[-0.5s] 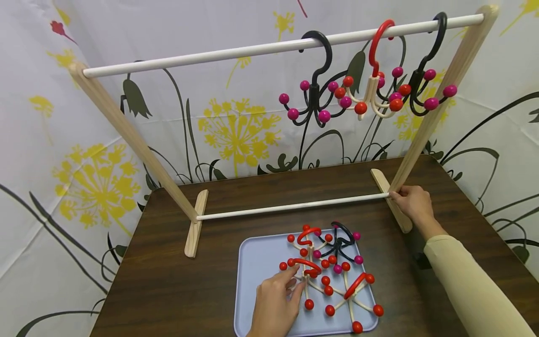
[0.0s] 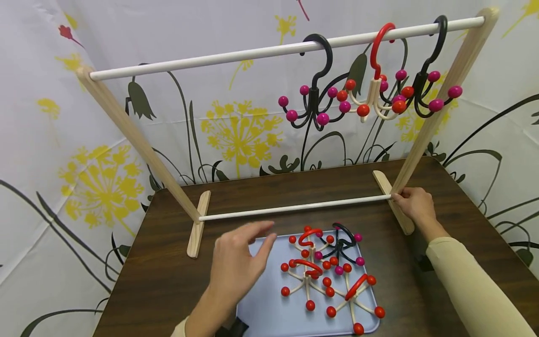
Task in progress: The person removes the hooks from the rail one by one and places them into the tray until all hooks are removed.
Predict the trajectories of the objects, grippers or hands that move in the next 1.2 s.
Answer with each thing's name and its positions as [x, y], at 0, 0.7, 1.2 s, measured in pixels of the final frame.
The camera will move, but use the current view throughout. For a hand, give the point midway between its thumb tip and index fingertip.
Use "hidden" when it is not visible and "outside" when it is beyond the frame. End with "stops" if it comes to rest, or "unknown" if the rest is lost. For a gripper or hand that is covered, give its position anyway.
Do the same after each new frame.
left hand: [265, 229] [286, 91] [300, 81]

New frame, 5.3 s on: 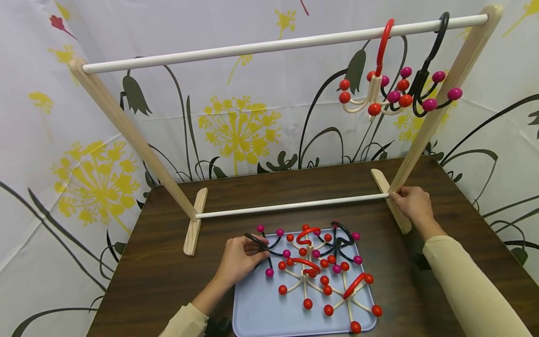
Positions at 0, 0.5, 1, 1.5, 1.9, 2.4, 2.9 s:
left hand: [259, 248] [258, 248] [246, 246] [219, 220] [244, 175] [333, 100] [366, 80]

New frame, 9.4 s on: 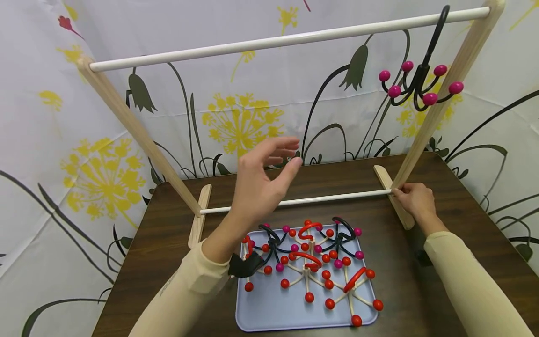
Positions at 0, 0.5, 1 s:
left hand: [289, 151] [366, 92] [401, 65]

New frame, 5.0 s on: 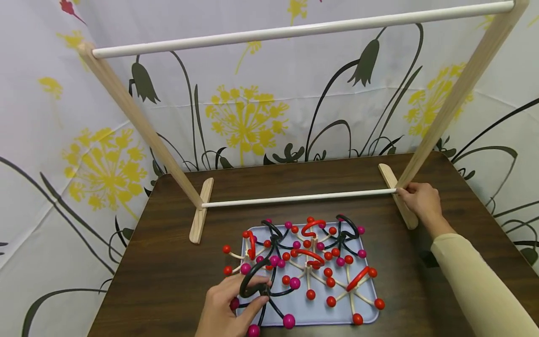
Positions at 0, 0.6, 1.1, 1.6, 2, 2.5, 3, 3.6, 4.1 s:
red and cream multi-prong hook: [249, 257] [249, 257] [249, 257] [249, 257] [249, 257] [249, 257] [249, 257] [236, 255] [251, 258]
black hook with pink balls: [264, 291] [267, 300] [276, 296] stops
left hand: [259, 285] [262, 298] [266, 294] [269, 293] [266, 292] [247, 293] [213, 262] [230, 250] [241, 257]

